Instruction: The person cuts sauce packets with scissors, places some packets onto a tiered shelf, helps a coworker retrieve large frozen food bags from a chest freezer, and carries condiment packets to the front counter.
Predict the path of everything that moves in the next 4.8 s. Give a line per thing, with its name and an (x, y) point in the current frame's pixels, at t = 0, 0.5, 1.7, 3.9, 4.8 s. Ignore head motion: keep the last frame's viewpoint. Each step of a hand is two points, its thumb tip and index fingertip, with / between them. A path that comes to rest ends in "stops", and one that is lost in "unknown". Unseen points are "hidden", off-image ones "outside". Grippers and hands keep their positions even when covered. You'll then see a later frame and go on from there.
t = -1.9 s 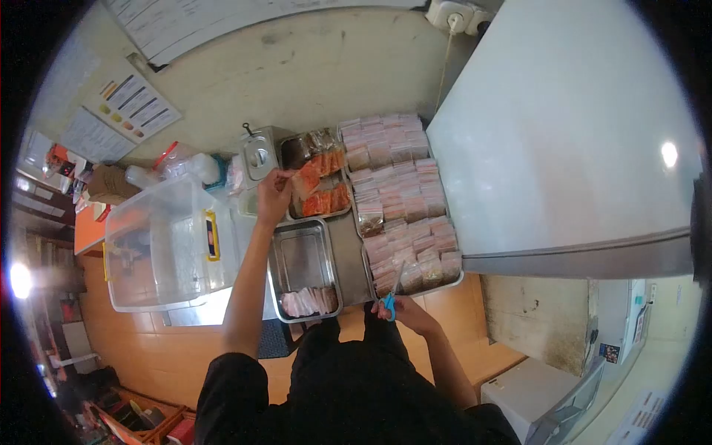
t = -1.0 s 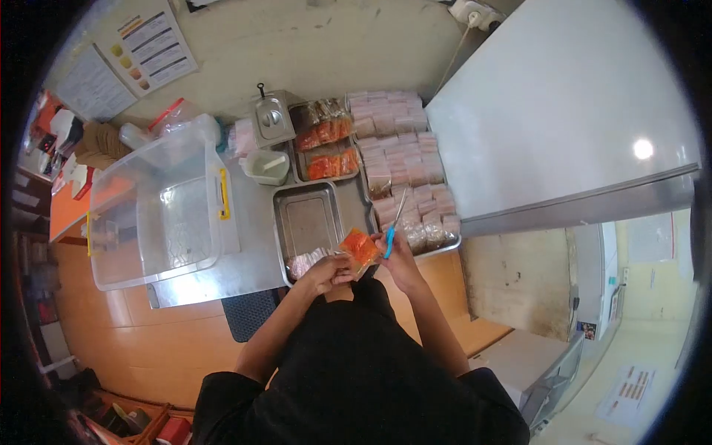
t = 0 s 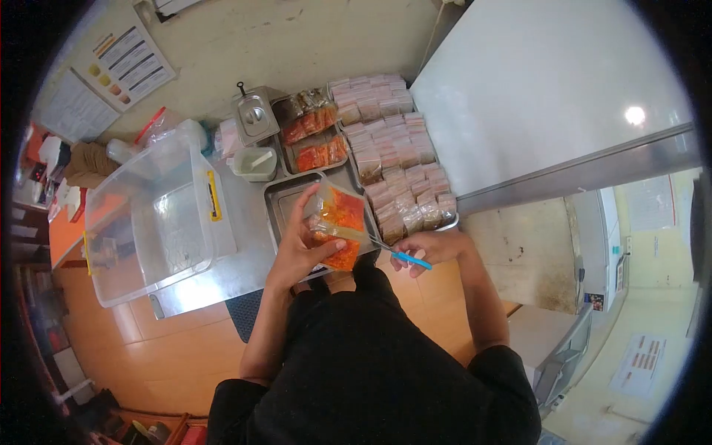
blue-handled scissors: (395, 254) (386, 252) (381, 259) hidden (360, 225)
orange sauce packet pair: (337, 228) (342, 235) (351, 248) (361, 235) (300, 202)
left hand: (346, 241)/(320, 181) (343, 243)/(331, 195) (356, 264)/(350, 211) (352, 246)/(363, 220) (294, 188)/(288, 177)
right hand: (409, 277)/(400, 267) (400, 278)/(397, 263) (393, 287)/(390, 271) (346, 250)/(336, 237) (353, 230)/(364, 241)

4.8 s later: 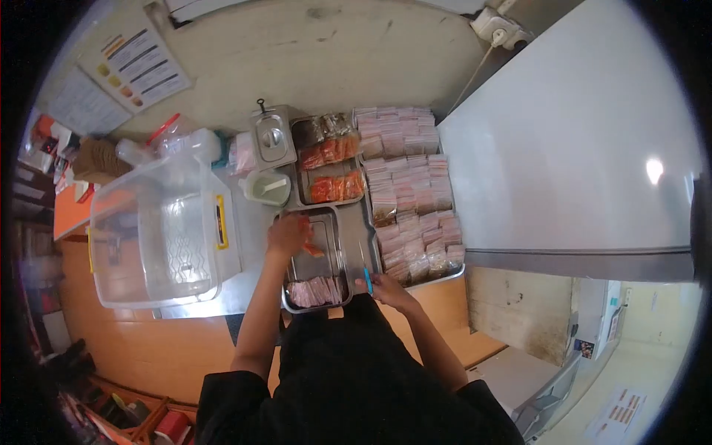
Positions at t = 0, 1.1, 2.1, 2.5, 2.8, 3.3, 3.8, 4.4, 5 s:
blue-handled scissors: (366, 273) (372, 252) (404, 267) (412, 266) (411, 282) (414, 293) (409, 295) (407, 301) (401, 309)
orange sauce packet pair: (320, 189) (324, 240) (375, 260) (365, 273) (349, 265) (351, 289) (357, 300) (358, 306) (365, 317)
left hand: (305, 224)/(300, 211) (301, 227)/(310, 227) (362, 275)/(374, 231) (371, 277)/(377, 240) (359, 278)/(356, 226) (356, 307)/(361, 250) (363, 318)/(362, 250) (361, 327)/(363, 249) (363, 337)/(378, 266)
right hand: (358, 278)/(368, 287) (368, 262)/(376, 271) (405, 281)/(404, 284) (406, 293)/(395, 265) (420, 313)/(410, 295) (423, 321)/(424, 298) (418, 327)/(422, 301) (418, 330)/(428, 312) (417, 338)/(416, 319)

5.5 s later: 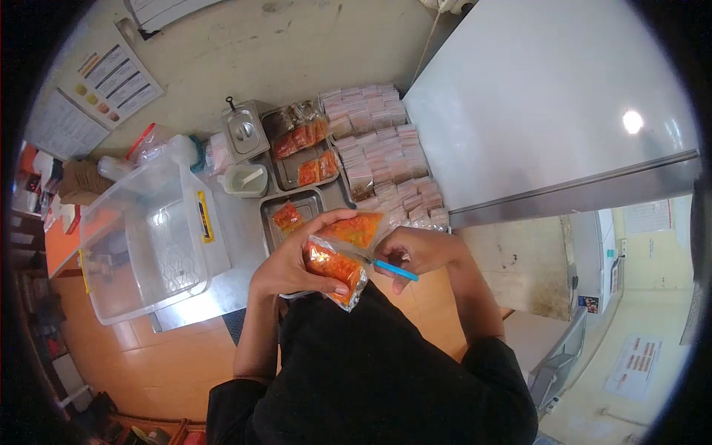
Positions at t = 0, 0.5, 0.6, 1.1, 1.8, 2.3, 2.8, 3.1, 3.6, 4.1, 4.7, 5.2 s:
blue-handled scissors: (377, 263) (376, 268) (376, 267) (380, 268) (358, 267) (329, 252) (369, 236) (386, 223) (403, 226) (360, 188) (296, 209) (354, 206)
orange sauce packet pair: (343, 254) (343, 256) (342, 258) (340, 260) (348, 270) (330, 261) (298, 223) (307, 219) hidden hidden hidden hidden
orange sauce packet pair: (308, 171) (308, 171) (308, 171) (308, 171) (308, 171) (308, 171) (308, 171) (316, 165) (319, 170) (299, 185) (280, 258) (306, 238)
left hand: (349, 289)/(354, 213) (343, 298)/(351, 216) (344, 302)/(352, 218) (347, 303)/(356, 226) (353, 307)/(367, 237) (337, 296)/(346, 237) (290, 229)/(280, 213) (320, 171)/(309, 156) (321, 163)/(324, 161) (284, 178)/(289, 170) (274, 271)/(264, 245) (296, 235)/(289, 223)
right hand: (392, 294)/(387, 272) (394, 303)/(392, 278) (396, 301)/(395, 277) (401, 301)/(399, 282) (377, 299)/(332, 259) (343, 262)/(323, 254) (375, 252)/(382, 259) (393, 237)/(397, 246) (408, 229)/(401, 242) (350, 194)/(344, 200) (281, 221)/(277, 220) (342, 230)/(335, 205)

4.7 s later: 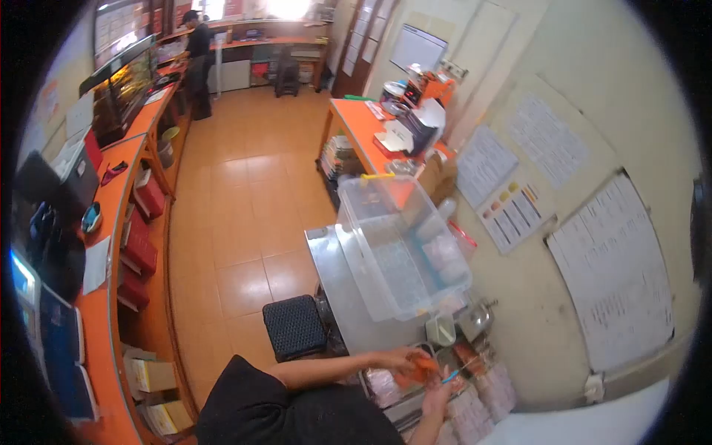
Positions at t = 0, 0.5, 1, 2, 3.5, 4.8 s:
blue-handled scissors: (454, 375) (475, 408) (462, 435) (470, 426) (464, 420) (455, 401)
orange sauce packet pair: (418, 370) (457, 392) (486, 402) (492, 403) (482, 403) (462, 408)
left hand: (417, 369)/(429, 358) (446, 379)/(446, 373) (473, 401)/(482, 372) (472, 415)/(498, 388) (467, 417)/(495, 390) (454, 422)/(482, 401)
right hand: (446, 367)/(439, 363) (465, 405)/(471, 398) (456, 441)/(451, 432) (465, 444)/(466, 439) (459, 440)/(458, 433) (456, 416)/(440, 404)

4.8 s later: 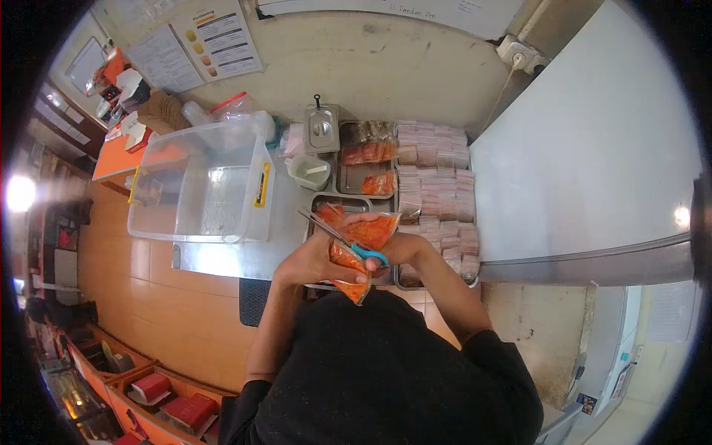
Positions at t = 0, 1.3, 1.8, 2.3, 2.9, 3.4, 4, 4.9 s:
blue-handled scissors: (354, 246) (460, 285) (452, 278) (456, 286) (426, 268) (412, 250) (412, 251) (404, 255)
orange sauce packet pair: (360, 251) (345, 230) (345, 230) (345, 230) hidden hidden hidden hidden
orange sauce packet pair: (372, 185) (382, 181) (364, 181) (362, 165) (380, 213) (381, 218) (383, 221) (381, 230)
left hand: (364, 282)/(374, 218) (380, 181)/(378, 174) (370, 186)/(366, 183) (361, 169)/(358, 164) (377, 215)/(379, 185) (383, 238)/(388, 196) (384, 241)/(389, 199) (385, 254)/(390, 200)
right hand: (365, 266)/(351, 259) (469, 299)/(452, 309) (463, 288)/(445, 299) (458, 298)/(444, 308) (426, 287)/(429, 285) (420, 274)/(423, 263) (420, 276)/(424, 264) (416, 283)/(422, 270)

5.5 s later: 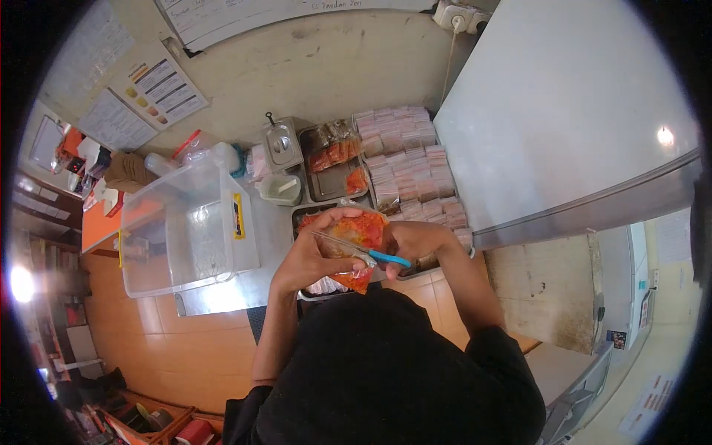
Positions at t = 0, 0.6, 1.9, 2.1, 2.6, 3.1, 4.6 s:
blue-handled scissors: (370, 253) (346, 247) (443, 263) (445, 263) (437, 254) (414, 258) (384, 239)
orange sauce packet pair: (356, 247) (351, 251) (342, 232) (342, 232) (342, 232) (342, 232) hidden
orange sauce packet pair: (355, 180) (355, 180) (358, 179) (353, 180) (356, 181) (329, 193) (339, 220)
left hand: (363, 267)/(359, 213) (356, 269)/(358, 215) (365, 174)/(360, 169) (356, 178)/(352, 173) (362, 188)/(354, 183) (332, 176)/(331, 161) (342, 239)/(330, 191)
right hand: (388, 283)/(383, 268) (355, 262)/(345, 256) (449, 275)/(446, 286) (451, 272)/(446, 287) (444, 265)/(441, 278) (417, 270)/(419, 275) (395, 261)/(406, 254)

